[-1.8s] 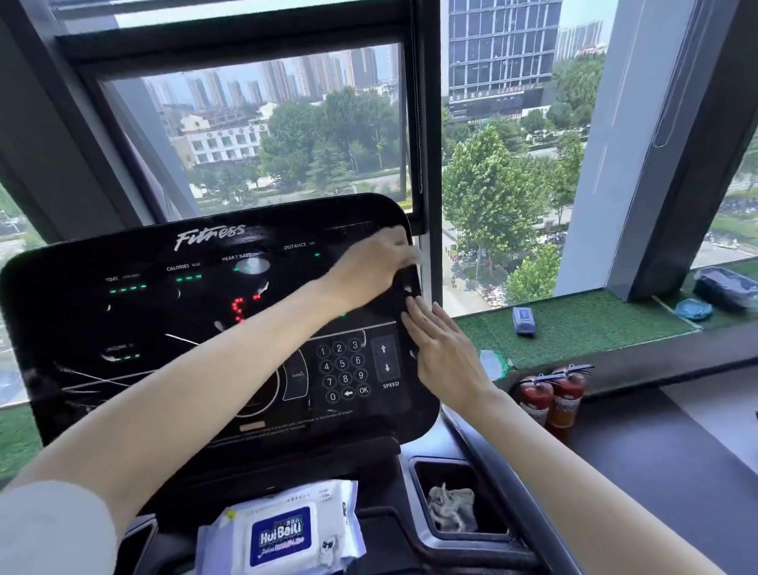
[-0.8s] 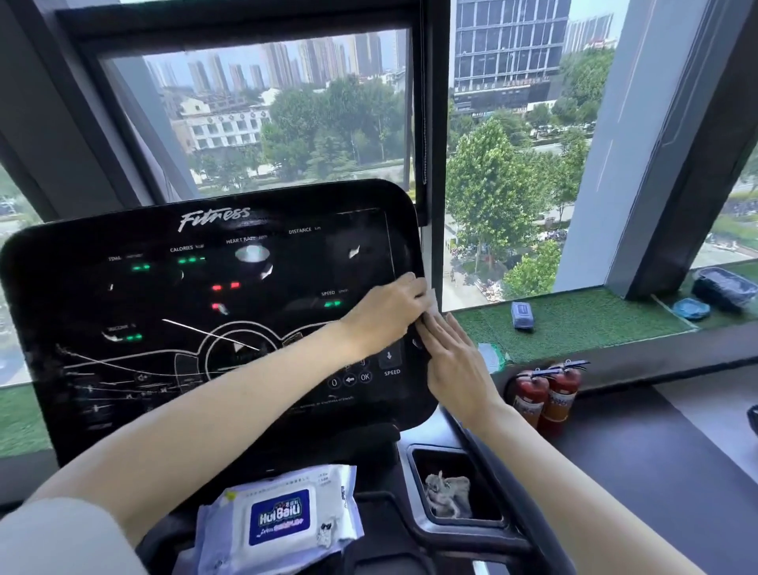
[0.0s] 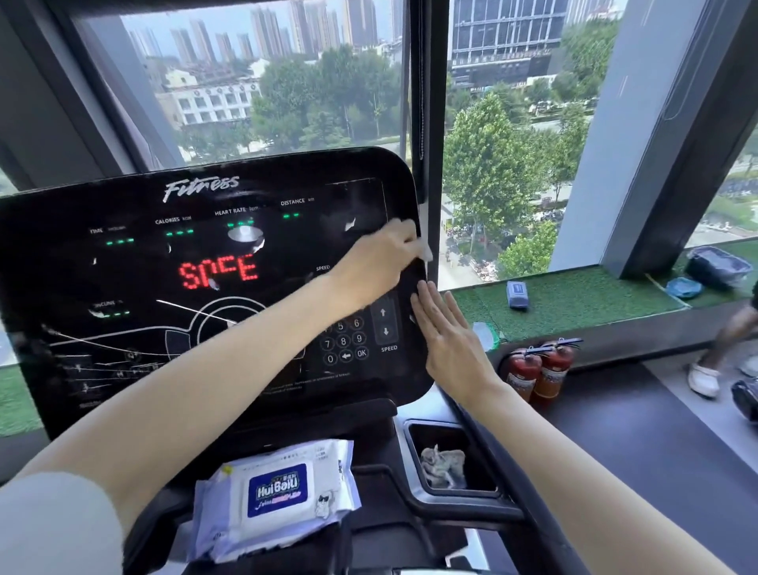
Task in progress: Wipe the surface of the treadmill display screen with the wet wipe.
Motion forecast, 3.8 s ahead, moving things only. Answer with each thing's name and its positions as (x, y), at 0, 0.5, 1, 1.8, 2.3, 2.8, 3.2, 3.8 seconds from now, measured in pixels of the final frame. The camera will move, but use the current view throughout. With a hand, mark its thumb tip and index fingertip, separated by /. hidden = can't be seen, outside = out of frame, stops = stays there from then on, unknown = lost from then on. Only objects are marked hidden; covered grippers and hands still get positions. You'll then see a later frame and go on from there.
white wet wipe: (423, 250) (419, 233) (436, 312) (438, 344) (428, 286) (434, 349) (410, 399) (432, 389)
left hand: (390, 255)/(421, 249) (388, 248)/(423, 237) (397, 317)/(428, 313) (403, 351)/(428, 348) (394, 304)/(426, 292) (398, 350)/(422, 352) (389, 394)/(407, 402) (404, 390)/(417, 389)
right hand: (445, 340)/(420, 293) (453, 366)/(425, 321) (454, 385)/(419, 332) (448, 395)/(429, 367) (448, 401)/(428, 373) (455, 360)/(454, 341) (463, 351)/(454, 341) (457, 358)/(450, 345)

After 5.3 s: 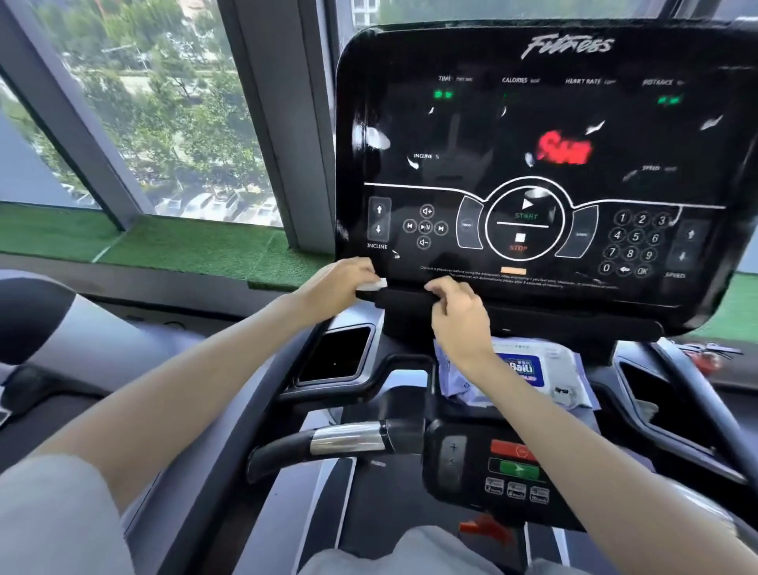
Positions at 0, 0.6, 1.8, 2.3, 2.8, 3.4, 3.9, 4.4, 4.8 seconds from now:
white wet wipe: (373, 285) (401, 266) (422, 80) (386, 70) (422, 77) (433, 131) (430, 153) (368, 143) (404, 134)
left hand: (342, 291)/(372, 288) (392, 263)/(412, 244) (419, 105)/(423, 72) (389, 97)/(393, 60) (409, 105)/(425, 69) (433, 147)/(438, 136) (412, 180)/(433, 149) (369, 169)/(371, 135) (397, 166)/(408, 128)
right hand: (446, 303)/(429, 284) (405, 246)/(405, 241) (487, 223)/(482, 159) (482, 209)/(478, 153) (486, 195)/(479, 148) (484, 193)/(478, 148) (485, 190)/(479, 147) (482, 197)/(478, 147) (491, 176)/(478, 148)

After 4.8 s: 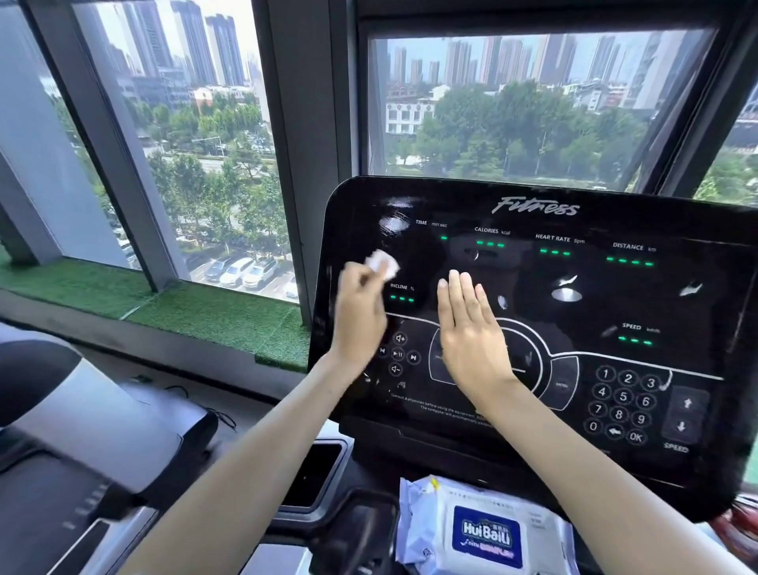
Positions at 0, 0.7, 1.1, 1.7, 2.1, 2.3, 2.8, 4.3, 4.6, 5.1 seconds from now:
white wet wipe: (383, 264) (448, 283) (479, 323) (434, 235) (480, 259) (451, 228) (481, 239) (470, 265) (465, 238) (555, 264)
left hand: (374, 292)/(386, 259) (430, 307)/(450, 275) (445, 338)/(483, 316) (422, 270)/(444, 238) (453, 278)/(485, 254) (443, 257)/(460, 224) (463, 258)/(485, 236) (456, 295)/(480, 261) (456, 271)/(472, 233) (519, 283)/(560, 261)
right hand: (462, 315)/(453, 284) (555, 378)/(536, 311) (556, 384)/(538, 317) (550, 386)/(537, 317) (551, 380)/(537, 317) (547, 381)/(537, 316) (553, 365)/(537, 314) (549, 364)/(536, 315) (606, 355)/(587, 309) (615, 368)/(604, 311)

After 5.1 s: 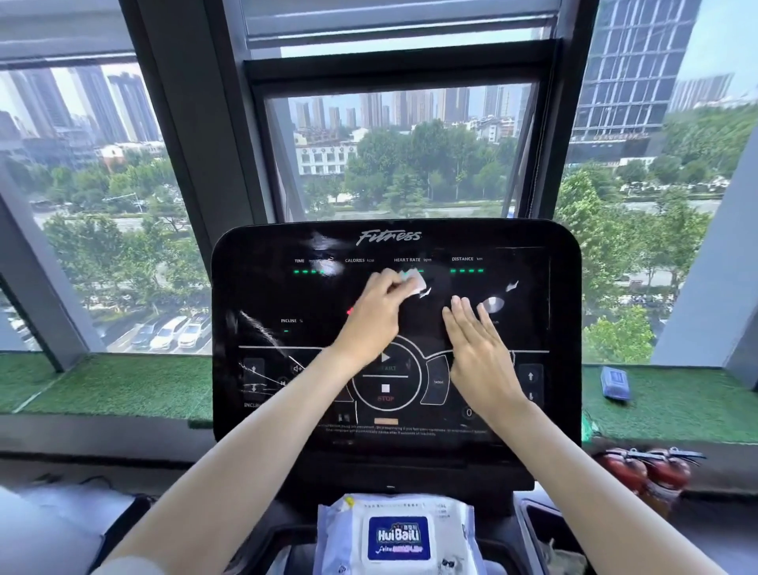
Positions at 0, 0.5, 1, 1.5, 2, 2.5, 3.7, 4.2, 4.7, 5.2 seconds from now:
white wet wipe: (413, 281) (395, 253) (413, 246) (444, 324) (405, 272) (423, 316) (401, 286) (467, 335) (434, 262) (485, 262)
left hand: (390, 301)/(416, 278) (375, 275)/(397, 254) (389, 265)/(415, 250) (413, 332)/(446, 323) (389, 296)/(407, 278) (393, 326)/(420, 315) (390, 316)/(405, 291) (428, 346)/(464, 333) (417, 290)/(437, 270) (456, 278)/(484, 262)
right hand: (474, 359)/(457, 313) (472, 358)/(455, 313) (475, 363)/(456, 315) (506, 370)/(486, 317) (510, 382)/(495, 331) (507, 391)/(495, 331) (510, 387)/(495, 333) (509, 389)/(494, 331) (508, 390)/(494, 332) (504, 383)/(495, 332)

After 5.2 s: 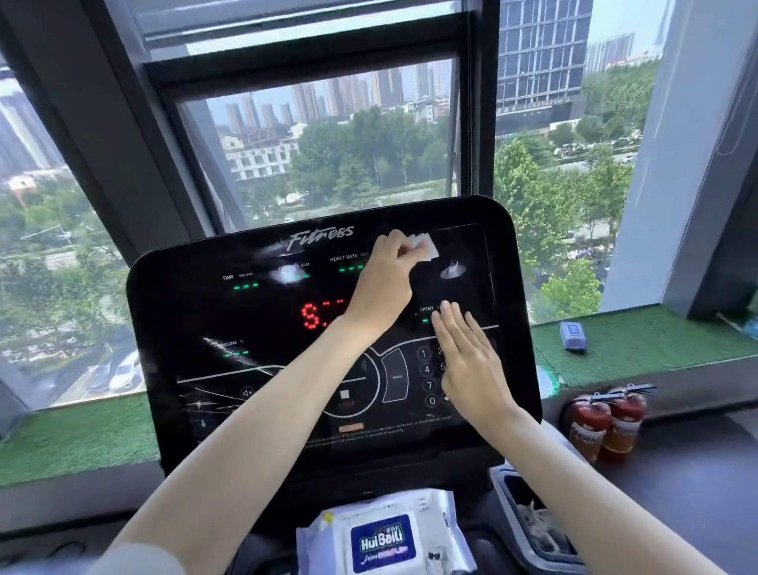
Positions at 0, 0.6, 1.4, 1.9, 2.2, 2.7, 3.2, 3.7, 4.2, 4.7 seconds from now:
white wet wipe: (423, 247) (489, 270) (454, 253) (453, 303) (438, 313) (382, 295) (397, 333) (404, 279) (484, 292) (490, 283)
left hand: (397, 269)/(422, 247) (460, 278)/(483, 271) (428, 266)/(451, 257) (418, 313)/(449, 302) (407, 327)/(435, 306) (355, 323)/(381, 294) (371, 363)/(396, 329) (383, 303)/(404, 280) (442, 305)/(480, 285) (447, 307)/(483, 281)
right hand: (460, 365)/(444, 316) (472, 375)/(457, 322) (480, 377)/(459, 323) (479, 380)/(459, 324) (479, 379)/(459, 324) (478, 378)/(457, 324) (483, 378)/(460, 324) (486, 379)/(461, 321) (513, 416)/(491, 358) (507, 434)/(489, 375)

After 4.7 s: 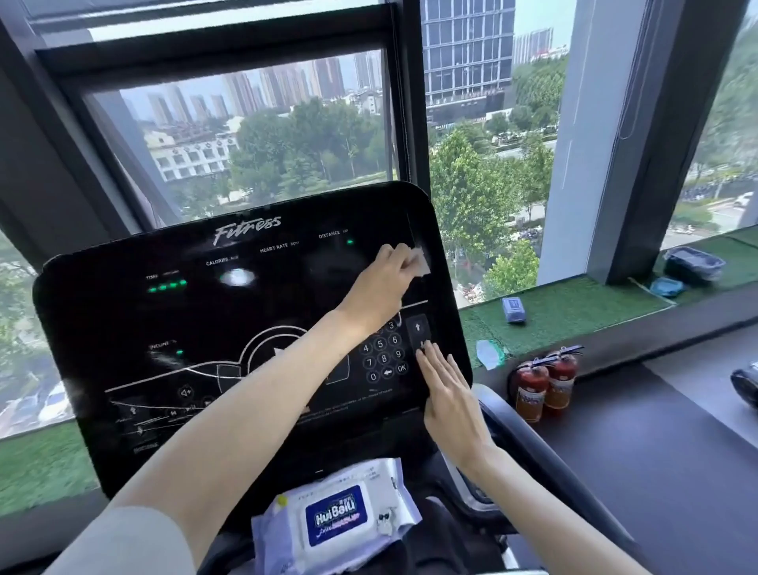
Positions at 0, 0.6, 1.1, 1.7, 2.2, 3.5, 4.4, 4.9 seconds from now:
white wet wipe: (417, 262) (394, 290) (393, 313) (405, 293) (434, 336) (317, 429) (151, 432) (136, 429)
left hand: (380, 288)/(411, 261) (360, 312)/(390, 293) (370, 332)/(393, 312) (382, 325)/(402, 294) (398, 345)/(431, 330) (314, 423)/(319, 418) (152, 461)/(161, 445) (131, 451)/(136, 443)
right hand: (442, 398)/(423, 348) (447, 436)/(428, 383) (443, 451)/(424, 402) (445, 473)/(428, 407) (443, 479)/(427, 419) (348, 451)/(335, 438) (250, 496)/(243, 486) (254, 492)/(248, 481)

